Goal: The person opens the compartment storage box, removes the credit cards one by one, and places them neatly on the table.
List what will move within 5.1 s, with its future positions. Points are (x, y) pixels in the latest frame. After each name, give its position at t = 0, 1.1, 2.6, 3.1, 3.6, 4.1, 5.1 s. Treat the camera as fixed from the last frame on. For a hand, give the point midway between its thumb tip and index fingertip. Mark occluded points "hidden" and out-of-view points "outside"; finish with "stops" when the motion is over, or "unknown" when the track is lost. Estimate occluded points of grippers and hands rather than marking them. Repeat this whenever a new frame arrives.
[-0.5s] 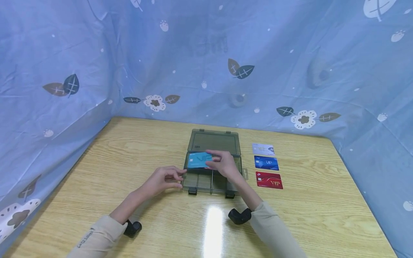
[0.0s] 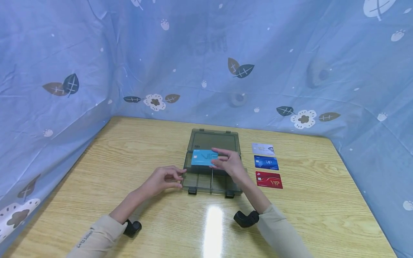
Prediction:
teal VIP card: (205, 158) (229, 170) (257, 190) (261, 199) (266, 206) (272, 207) (277, 207)
right hand: (213, 155) (238, 169) (266, 188) (270, 196) (276, 203) (282, 206) (287, 209)

